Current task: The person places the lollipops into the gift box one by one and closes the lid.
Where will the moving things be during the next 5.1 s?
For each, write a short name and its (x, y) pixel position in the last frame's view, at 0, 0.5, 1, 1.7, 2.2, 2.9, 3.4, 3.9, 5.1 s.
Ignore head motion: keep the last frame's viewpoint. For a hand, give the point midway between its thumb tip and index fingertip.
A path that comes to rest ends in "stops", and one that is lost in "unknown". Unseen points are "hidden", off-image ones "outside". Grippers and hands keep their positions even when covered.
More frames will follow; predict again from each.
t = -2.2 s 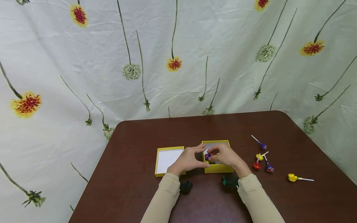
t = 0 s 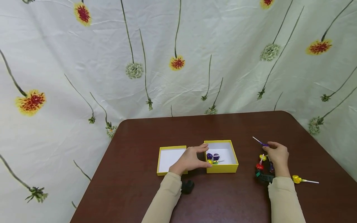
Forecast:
purple lollipop: (264, 145) (264, 146) (264, 145) (257, 135) (250, 132) (235, 134) (225, 141) (214, 149) (210, 156)
right hand: (259, 145) (257, 146) (257, 144) (251, 135) (242, 130) (227, 133) (216, 141) (206, 149) (201, 157)

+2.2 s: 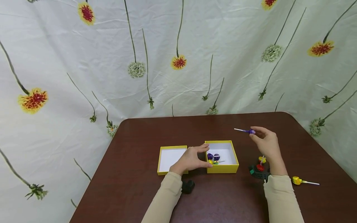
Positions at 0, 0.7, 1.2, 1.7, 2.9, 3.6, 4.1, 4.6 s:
purple lollipop: (251, 132) (237, 135) (226, 141) (215, 149) (211, 156) stops
right hand: (243, 130) (229, 133) (217, 141) (207, 148) (202, 157) (220, 147) (252, 157) (253, 166)

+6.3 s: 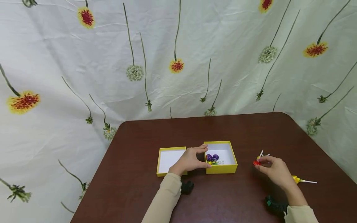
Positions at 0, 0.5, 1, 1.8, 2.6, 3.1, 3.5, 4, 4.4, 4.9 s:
red lollipop: (256, 163) (255, 158) (252, 152) (246, 142) (227, 143) (216, 153) (212, 158) (211, 160) hidden hidden
right hand: (249, 164) (246, 159) (242, 151) (237, 139) (218, 143) (208, 153) (205, 159) (203, 161) (204, 160) (213, 151)

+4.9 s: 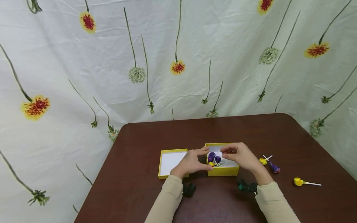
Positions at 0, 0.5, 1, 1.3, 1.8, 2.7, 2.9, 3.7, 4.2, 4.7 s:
yellow lollipop: (263, 161) (263, 161) (263, 161) (263, 161) (261, 161) (256, 150) (253, 150) (232, 148) (220, 153) (213, 158)
right hand: (214, 153) (241, 154) (253, 159) (253, 161) (252, 161) (245, 149) (242, 149) (224, 149) (212, 153) (205, 159)

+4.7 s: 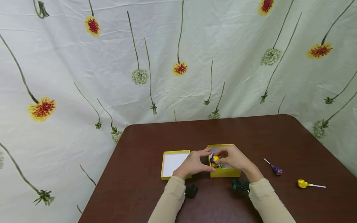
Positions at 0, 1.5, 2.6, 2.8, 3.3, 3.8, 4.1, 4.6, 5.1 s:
purple lollipop: (277, 170) (277, 170) (276, 169) (276, 168) (277, 168) (276, 165) (271, 163) (264, 160) (261, 155)
right hand: (208, 160) (215, 152) (267, 165) (267, 167) (268, 168) (267, 164) (262, 162) (255, 159) (252, 153)

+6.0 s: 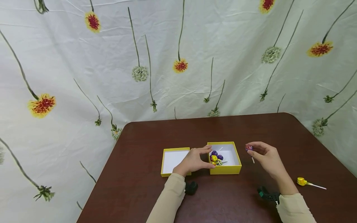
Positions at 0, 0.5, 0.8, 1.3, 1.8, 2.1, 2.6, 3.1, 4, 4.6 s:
purple lollipop: (249, 149) (234, 148) (226, 151) (218, 156) (215, 161) stops
right hand: (239, 148) (226, 148) (218, 151) (209, 157) (207, 159) (207, 160) (212, 156) (238, 158) (285, 176) (286, 180)

